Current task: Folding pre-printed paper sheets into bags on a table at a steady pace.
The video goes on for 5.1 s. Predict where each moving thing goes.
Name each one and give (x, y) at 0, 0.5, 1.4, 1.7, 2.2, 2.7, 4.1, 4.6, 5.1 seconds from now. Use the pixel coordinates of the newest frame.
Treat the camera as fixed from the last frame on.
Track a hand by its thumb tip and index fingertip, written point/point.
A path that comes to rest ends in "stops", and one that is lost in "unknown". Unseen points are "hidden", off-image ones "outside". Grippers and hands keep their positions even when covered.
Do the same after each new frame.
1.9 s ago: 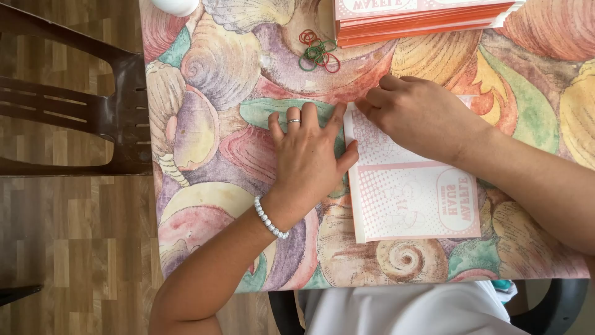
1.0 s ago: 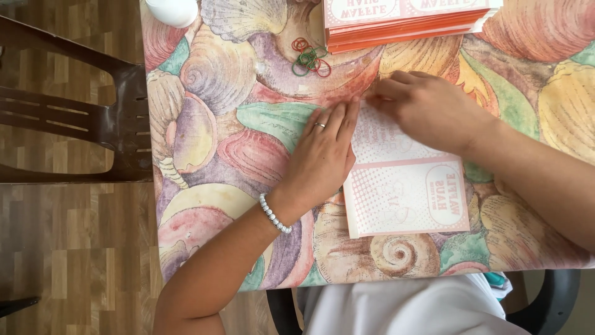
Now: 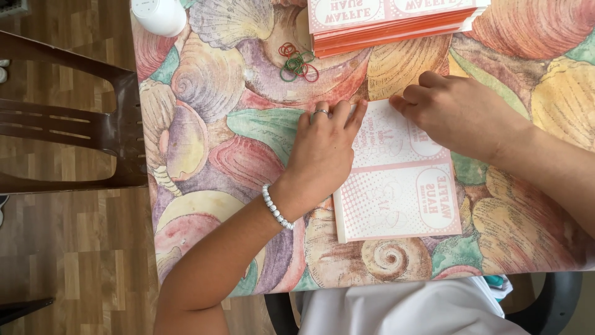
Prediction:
orange-and-white Waffle Haus paper bag sheet: (394, 167) (392, 167) (424, 108) (441, 99) (436, 115) (402, 137) (385, 136) (363, 153) (380, 145)
left hand: (341, 141)/(363, 100) (341, 131)/(367, 102) (351, 94)/(343, 58) (361, 109)/(368, 103) (339, 88)/(344, 83) (372, 106)/(387, 92) (351, 122)/(348, 109) (330, 123)/(329, 116) (340, 127)/(327, 107)
right hand: (424, 107)/(398, 101) (443, 111)/(431, 104) (463, 94)/(489, 12) (486, 88)/(498, 44) (505, 88)/(490, 87) (453, 151)/outside (437, 125)/(466, 100) (435, 171)/(430, 128) (453, 112)/(467, 67)

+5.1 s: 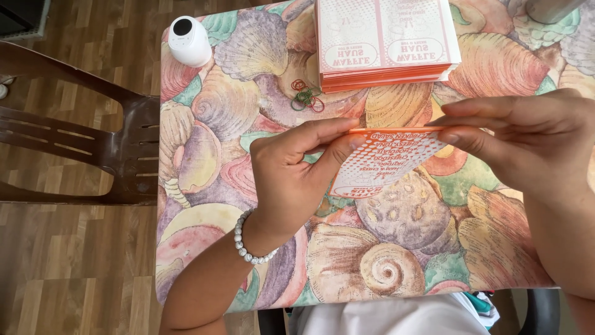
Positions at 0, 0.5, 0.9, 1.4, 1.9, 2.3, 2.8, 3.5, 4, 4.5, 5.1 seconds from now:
orange-and-white Waffle Haus paper bag sheet: (386, 158) (379, 167) (377, 168) (397, 148) (406, 154) (418, 162) (396, 138) (412, 144) (417, 144) (417, 145) (412, 145)
left hand: (357, 139)/(349, 123) (362, 144)/(356, 135) (353, 142)/(353, 137) (351, 131)/(345, 124) (361, 137)/(358, 133) (368, 135)/(364, 130) (346, 130)/(341, 122) (367, 161)/(375, 135) (369, 168)/(377, 130) (371, 171)/(379, 130) (366, 172)/(382, 128)
right hand: (441, 137)/(450, 104) (432, 146)/(434, 137) (422, 193)/(409, 156) (453, 157)/(497, 52) (450, 122)/(465, 106) (428, 97)/(430, 82) (356, 153)/(365, 155) (388, 177)/(385, 175) (414, 176)/(408, 172) (447, 181)/(433, 170) (404, 135)/(395, 126)

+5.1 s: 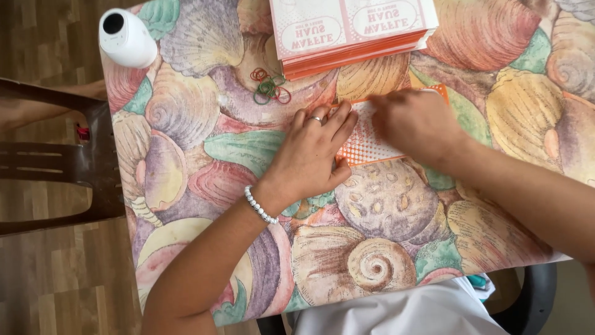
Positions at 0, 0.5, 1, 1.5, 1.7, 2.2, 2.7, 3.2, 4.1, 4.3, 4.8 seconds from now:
orange-and-white Waffle Haus paper bag sheet: (390, 127) (391, 126) (390, 128) (390, 129) (396, 130) (466, 107) hidden hidden hidden hidden hidden
thin bunch of printed Waffle Haus sheets: (346, 13) (346, 13) (346, 13) (346, 13) (346, 13) (346, 13) (346, 13) outside stops
left hand: (343, 163)/(355, 113) (349, 163)/(365, 122) (345, 165)/(349, 123) (347, 150)/(344, 110) (339, 110)/(340, 101) (368, 75)/(361, 79) (309, 59)/(306, 38) (311, 47)/(302, 32) (305, 43)/(302, 37) (307, 44)/(274, 16) (306, 42)/(304, 41)
right hand: (381, 116)/(371, 106) (401, 174)/(396, 158) (408, 154)/(395, 131) (447, 107)/(431, 97) (438, 103)/(430, 94) (486, 72)/(454, 64) outside (333, 41)/(334, 48) (329, 43)/(326, 39) (332, 25)/(335, 35) (328, 32)/(329, 29)

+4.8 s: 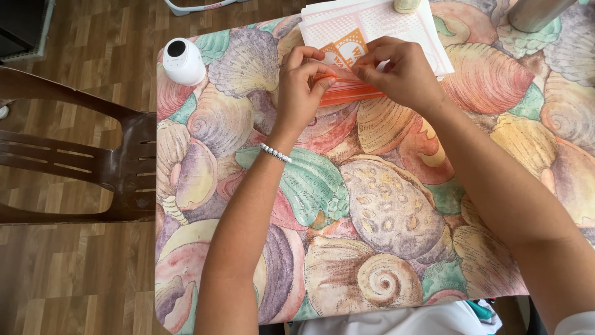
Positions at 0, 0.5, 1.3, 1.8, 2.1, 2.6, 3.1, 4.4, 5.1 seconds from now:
thin bunch of printed Waffle Haus sheets: (372, 39) (371, 39) (359, 68) (349, 72) (363, 65) (383, 98) (389, 106) stops
small cream-colored bottle: (406, 5) (406, 5) (395, 24) (399, 20) (401, 17) (406, 12) (406, 12) hidden hidden
left hand: (334, 77)/(333, 76) (328, 82)/(306, 50) (285, 48)/(299, 55) (301, 67)/(299, 58) (314, 78)/(319, 70) (318, 106)/(312, 93) (317, 113)/(322, 103) (319, 116)/(319, 99) (322, 116)/(317, 95)
right hand: (354, 71)/(354, 68) (358, 68)/(359, 23) (340, 95)/(339, 52) unknown

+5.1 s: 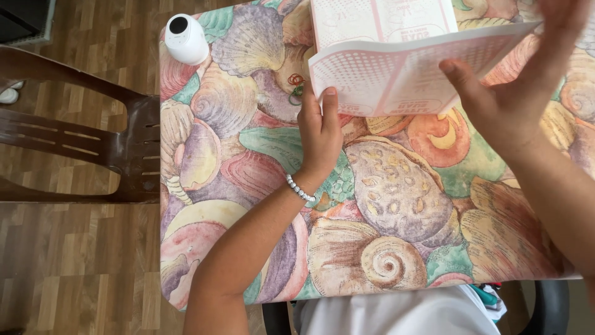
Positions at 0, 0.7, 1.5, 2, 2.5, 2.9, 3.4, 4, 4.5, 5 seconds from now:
thin bunch of printed Waffle Haus sheets: (400, 74) (421, 148) (400, 150) (406, 99) (411, 99) (410, 101) (406, 99) stops
left hand: (328, 91)/(324, 69) (347, 146)/(353, 129) (351, 115)/(341, 86) (335, 101)/(337, 92) (333, 106)/(337, 97) (337, 109)/(339, 104) (334, 110)/(334, 97) (335, 112)/(337, 99) stops
right hand: (440, 65)/outside (412, 69)/(414, 75) (385, 104)/(385, 105) (450, 103)/(503, 29) (454, 100)/(480, 69) (455, 101)/(483, 69) (456, 103)/(486, 61) (452, 102)/(465, 93) stops

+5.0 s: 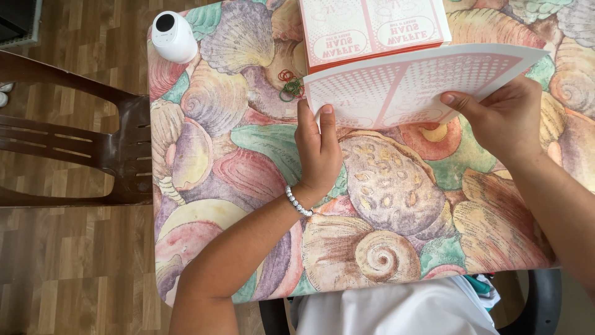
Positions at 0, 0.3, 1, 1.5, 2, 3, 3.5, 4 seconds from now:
thin bunch of printed Waffle Haus sheets: (398, 87) (397, 87) (395, 91) (394, 93) (412, 187) (395, 167) (394, 170) (395, 173)
left hand: (326, 107)/(326, 96) (326, 107)/(326, 99) (325, 107)/(327, 98) (324, 108)/(326, 112) (323, 165)/(324, 146) (325, 132)/(330, 130) (325, 133)/(338, 128) (328, 133)/(321, 151)
right hand: (445, 96)/(455, 88) (449, 97)/(459, 86) (410, 93)/(442, 30) (371, 49)/(382, 55) (378, 114)/(377, 117) (369, 123)/(367, 121) (381, 133)/(365, 126) (382, 136)/(374, 133)

